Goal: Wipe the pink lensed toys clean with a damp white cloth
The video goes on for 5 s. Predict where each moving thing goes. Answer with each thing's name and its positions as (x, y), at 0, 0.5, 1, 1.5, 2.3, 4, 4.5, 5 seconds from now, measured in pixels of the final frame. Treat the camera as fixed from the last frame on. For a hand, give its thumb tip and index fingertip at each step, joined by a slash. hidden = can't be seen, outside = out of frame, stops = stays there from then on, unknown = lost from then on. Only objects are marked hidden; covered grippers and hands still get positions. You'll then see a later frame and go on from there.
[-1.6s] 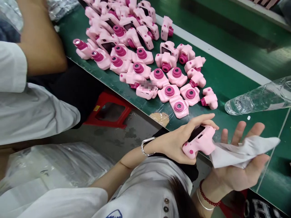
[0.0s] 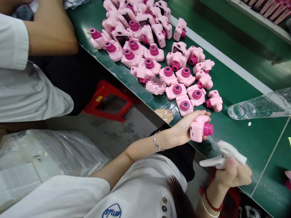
white cloth: (225, 155) (222, 136) (232, 144) (236, 131) (223, 140) (230, 168) (245, 166) (258, 164)
clear plastic bottle with white cap: (263, 105) (263, 105) (263, 105) (263, 105) (263, 105) (263, 105) (263, 105) (290, 116)
pink toy camera: (200, 128) (211, 119) (210, 128) (206, 137) (205, 135) outside stops
left hand: (206, 112)/(208, 115) (222, 117)/(211, 111) (215, 146)/(213, 116) (213, 155)/(213, 125) (208, 142)/(216, 119) (251, 160)/(257, 162) (267, 123)/(277, 79) (258, 117)/(275, 129)
right hand: (222, 155)/(215, 164) (209, 140)/(206, 138) (222, 149)/(223, 136) (242, 133)/(227, 126) (228, 134)/(216, 136) (236, 166)/(221, 163) unknown

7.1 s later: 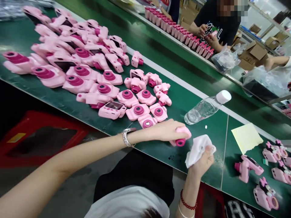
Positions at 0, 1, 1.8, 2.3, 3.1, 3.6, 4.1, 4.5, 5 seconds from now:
white cloth: (198, 150) (187, 143) (185, 145) (171, 152) (174, 157) (190, 141) (191, 141) (192, 141) (182, 141)
pink toy camera: (181, 136) (154, 140) (152, 142) (153, 136) (165, 133) (167, 134) (157, 138) (160, 138) (165, 150)
left hand: (188, 136)/(181, 140) (151, 139)/(168, 126) (149, 151)/(163, 132) (147, 125)/(165, 125) (163, 116)/(173, 129) (163, 123)/(175, 129) (156, 126)/(167, 132) (160, 142)/(170, 132) (169, 166)/(177, 123)
right hand: (206, 143)/(201, 140) (193, 137)/(187, 146) (186, 140)/(181, 147) (169, 156)/(164, 161) (162, 156)/(166, 157) (189, 143)/(183, 138) unknown

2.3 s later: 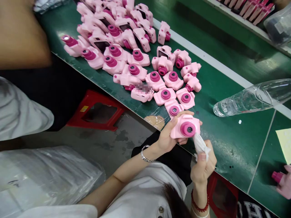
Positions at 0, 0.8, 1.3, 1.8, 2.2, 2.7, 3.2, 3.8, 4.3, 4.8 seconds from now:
white cloth: (201, 146) (206, 154) (224, 138) (226, 139) (227, 140) (215, 137) (230, 156) (216, 148) (212, 136) (214, 170)
pink toy camera: (186, 127) (201, 126) (201, 127) (191, 130) (194, 132) (196, 145) (199, 148) (195, 142) (194, 141) (194, 146)
left hand: (179, 114)/(195, 115) (195, 105)/(207, 122) (193, 112)/(209, 122) (189, 116)/(199, 124) (194, 136)/(202, 124) (198, 160)/(210, 114) (198, 167)/(211, 117) (199, 154)/(205, 116) (197, 155)/(203, 110) (199, 174)/(194, 116)
right hand: (199, 151)/(191, 153) (194, 150)/(195, 150) (224, 141)/(214, 133) unknown

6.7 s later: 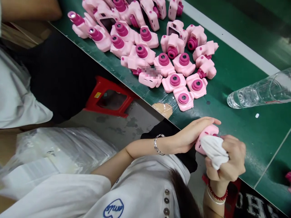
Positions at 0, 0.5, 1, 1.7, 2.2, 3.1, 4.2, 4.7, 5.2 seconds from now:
white cloth: (214, 150) (220, 150) (212, 148) (203, 146) (242, 131) hidden (208, 139) (211, 135) (216, 123)
pink toy camera: (206, 137) (199, 128) (210, 126) (212, 123) (218, 137) hidden outside stops
pink toy camera: (183, 99) (183, 99) (183, 99) (183, 99) (183, 99) (198, 121) (201, 109) (207, 106) (208, 107)
left hand: (216, 117)/(219, 121) (212, 112)/(216, 118) (220, 108)/(217, 115) (209, 135)/(219, 112) (214, 155)/(232, 115) (197, 127)/(203, 115) (198, 91)/(202, 96) (193, 85)/(212, 94) (198, 96)/(223, 102)
right hand: (205, 154)/(208, 161) (216, 153)/(214, 161) unknown

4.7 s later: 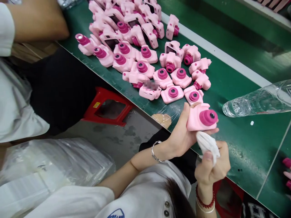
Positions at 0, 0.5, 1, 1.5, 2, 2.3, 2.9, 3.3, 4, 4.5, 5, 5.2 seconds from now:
white cloth: (208, 146) (212, 133) (235, 149) (227, 138) (241, 149) (219, 141) (225, 150) (221, 153) (226, 133) (237, 154) (214, 139) (207, 147)
pink toy camera: (202, 118) (204, 119) (200, 121) (192, 131) (199, 143) (199, 140) (198, 135) (203, 132) (206, 134) (208, 134) (203, 135) (208, 134)
left hand: (189, 99)/(207, 106) (194, 107)/(217, 113) (195, 107)/(210, 114) (192, 110)/(203, 128) (194, 159)/(218, 116) (197, 157)/(215, 108) (204, 117)/(214, 124) (206, 112)/(205, 113) (211, 148)/(211, 120) (210, 151)/(212, 120) (209, 148)/(215, 123) (208, 145)/(215, 124)
right hand: (202, 150)/(197, 151) (201, 140)/(202, 141) (232, 159)/(223, 145) (221, 149)/(213, 148) (250, 153)/(233, 143) (220, 151)/(211, 157) (221, 156)/(213, 160) (224, 160)/(216, 147) (221, 138)/(227, 125) (237, 163)/(240, 143) (205, 151)/(203, 139) (205, 159)/(196, 160)

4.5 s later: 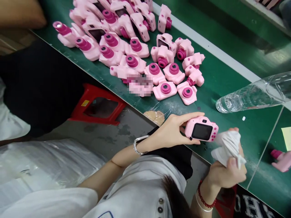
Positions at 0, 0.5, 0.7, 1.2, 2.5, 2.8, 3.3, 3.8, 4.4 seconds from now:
white cloth: (228, 148) (206, 135) (200, 142) (230, 140) (244, 150) (223, 135) (231, 142) (216, 155) (265, 135)
pink toy camera: (201, 130) (196, 131) (201, 129) (204, 141) outside outside outside hidden hidden
pink toy camera: (187, 93) (187, 93) (187, 93) (187, 93) (199, 121) (207, 137) (197, 138) (195, 126) (193, 124)
left hand: (202, 146)/(205, 115) (201, 143)/(208, 119) (200, 140)/(208, 119) (206, 161)/(209, 124) (203, 133)/(200, 112) (202, 137)/(201, 118) (201, 138)/(206, 125) (192, 108)/(201, 116) (187, 100)/(196, 111)
right hand: (228, 157)/(231, 137) (197, 146)/(195, 134) (198, 154)/(189, 156) (240, 139)/(222, 134) (256, 152)/(233, 140) (227, 142)/(214, 127) (247, 145)/(218, 142) (223, 166)/(201, 160) (260, 135)/(258, 142)

